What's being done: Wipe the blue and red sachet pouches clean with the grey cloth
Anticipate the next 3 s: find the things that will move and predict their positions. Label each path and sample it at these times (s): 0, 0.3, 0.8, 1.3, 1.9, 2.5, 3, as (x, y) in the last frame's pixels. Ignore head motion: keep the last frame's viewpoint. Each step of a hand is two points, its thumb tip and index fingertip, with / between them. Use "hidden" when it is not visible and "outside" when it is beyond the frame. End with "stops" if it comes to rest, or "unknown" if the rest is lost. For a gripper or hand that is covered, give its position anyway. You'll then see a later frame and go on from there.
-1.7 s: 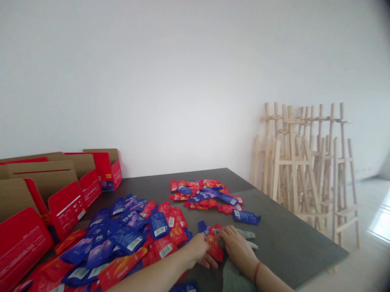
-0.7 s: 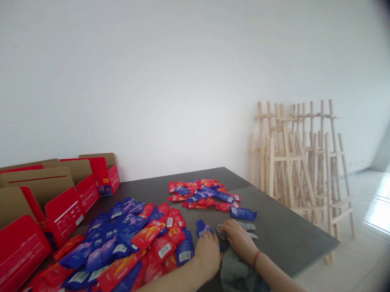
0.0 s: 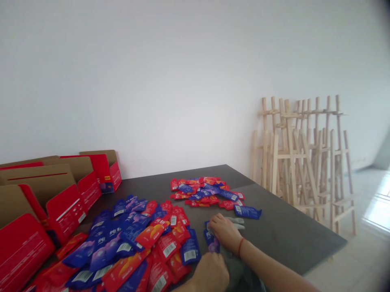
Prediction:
grey cloth: (238, 266) (244, 271) (233, 261) (236, 262) (247, 263) (241, 276) (254, 275)
blue sachet pouch: (211, 238) (211, 236) (208, 235) (208, 230) (216, 234) (212, 239) (216, 240)
left hand: (221, 271)/(220, 274) (216, 263)/(216, 264) (213, 257)/(214, 259) (209, 257)/(213, 257) (219, 252)/(231, 245) (218, 266)/(219, 266) (218, 259)/(218, 261)
right hand: (214, 230)/(209, 231) (225, 254)/(216, 257) (211, 226)/(206, 229) (211, 239)/(208, 242) (232, 228)/(224, 224) (216, 245)/(209, 246) (232, 244)/(225, 246)

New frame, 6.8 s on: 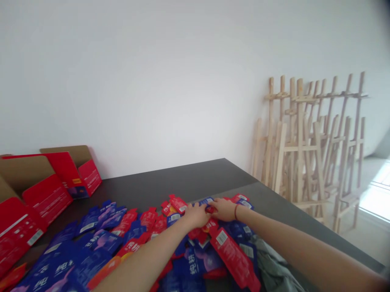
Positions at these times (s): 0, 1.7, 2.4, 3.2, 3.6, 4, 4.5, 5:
grey cloth: (273, 268) (248, 281) (241, 263) (246, 283) outside outside outside outside
small heap of red and blue pouches: (213, 225) (209, 222) (223, 213) (222, 216) stops
red sachet pouch: hidden hidden hidden hidden (208, 286) outside outside (221, 263)
left hand: (210, 215)/(207, 208) (182, 200)/(178, 199) (208, 208)/(201, 204) (203, 255)/(210, 253) outside outside outside outside/(237, 259)
right hand: (210, 216)/(207, 206) outside/(201, 278) (239, 259)/(217, 244) (244, 267)/(224, 244) outside/(224, 276) outside/(219, 283) outside/(224, 284) (251, 283)/(233, 257)

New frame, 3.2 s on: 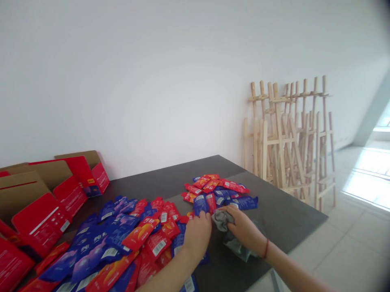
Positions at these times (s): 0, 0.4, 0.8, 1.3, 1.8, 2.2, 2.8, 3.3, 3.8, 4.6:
grey cloth: (233, 235) (243, 261) (246, 259) (249, 257) (249, 256) (247, 268) (248, 271) (252, 269) (241, 269) (246, 257)
red sachet pouch: hidden (207, 245) (222, 253) (219, 250) (214, 224) (213, 246) (217, 247) (217, 248) (214, 249) (145, 225)
left hand: (202, 222)/(207, 222) (221, 279)/(222, 277) (224, 278)/(224, 272) (229, 277)/(228, 270) (219, 243)/(226, 220) (214, 282)/(222, 262) (225, 281)/(227, 278) (227, 283)/(225, 283) (231, 285)/(228, 287) (132, 243)/(151, 233)
right hand: (231, 225)/(217, 213) (234, 253)/(217, 234) (226, 247)/(215, 240) (227, 246)/(219, 241) (235, 233)/(223, 221) (239, 249)/(221, 231) (233, 260)/(217, 254) (232, 261)/(222, 259) (222, 239)/(213, 236) (245, 248)/(230, 228)

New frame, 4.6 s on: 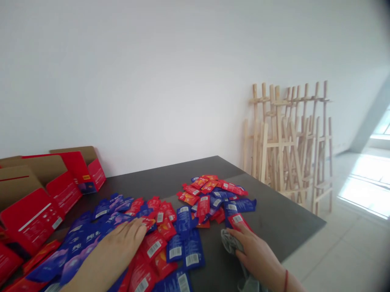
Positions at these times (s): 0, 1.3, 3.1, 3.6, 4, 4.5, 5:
grey cloth: (243, 261) (250, 266) (241, 263) (239, 268) (241, 264) (243, 258) (240, 254)
red sachet pouch: (140, 225) (111, 243) stops
red sachet pouch: (218, 216) (216, 226) (216, 244) (217, 250) (218, 249) (216, 245) (141, 224)
left hand: (126, 243)/(146, 233) (216, 255)/(220, 238) (209, 252)/(213, 244) (210, 253)/(214, 241) (209, 252)/(214, 239) (207, 251)/(210, 233) (134, 227)/(142, 216)
right hand: (242, 252)/(227, 231) (238, 242)/(222, 233) (226, 232)/(217, 228) (221, 240)/(213, 237) (226, 240)/(215, 239) (222, 228)/(219, 226) (221, 229)/(218, 225)

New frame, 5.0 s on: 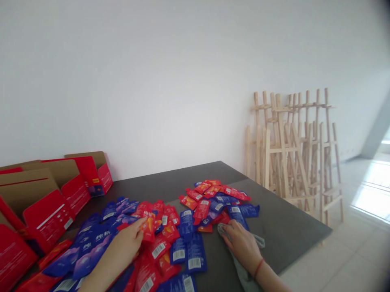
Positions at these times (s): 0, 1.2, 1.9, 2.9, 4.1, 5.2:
grey cloth: (244, 260) (245, 259) (248, 263) (250, 274) (242, 266) (247, 265)
red sachet pouch: (146, 226) (136, 235) stops
red sachet pouch: (202, 211) (201, 209) (207, 221) (213, 248) (219, 258) (218, 248)
left hand: (140, 229)/(147, 218) (196, 219)/(198, 216) (193, 219)/(198, 221) (239, 289)/(238, 276) (247, 291)/(241, 281) (244, 284)/(238, 282)
right hand: (224, 233)/(221, 229) (225, 233)/(222, 229) (231, 225)/(228, 225) (230, 259)/(219, 257) (213, 247)/(206, 250) (225, 233)/(214, 232)

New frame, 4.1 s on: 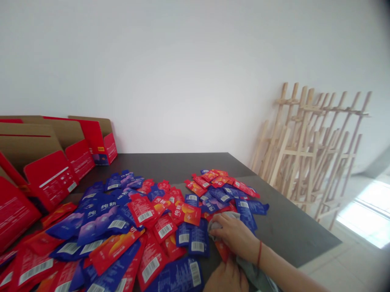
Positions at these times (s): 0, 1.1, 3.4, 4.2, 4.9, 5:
grey cloth: (245, 258) (249, 258) (253, 261) (253, 263) (261, 270) (261, 270)
red sachet pouch: (222, 246) (222, 237) (231, 250) (224, 238) (229, 247) (229, 245)
left hand: (244, 279)/(239, 270) (242, 273)/(237, 270) (240, 279)/(237, 274) (232, 275)/(232, 272) (232, 269)/(232, 268) (231, 264)/(232, 261)
right hand: (217, 234)/(209, 236) (230, 224)/(217, 220) (235, 237)/(223, 236) (235, 267)/(228, 266) (244, 242)/(228, 232) (243, 242)/(229, 231)

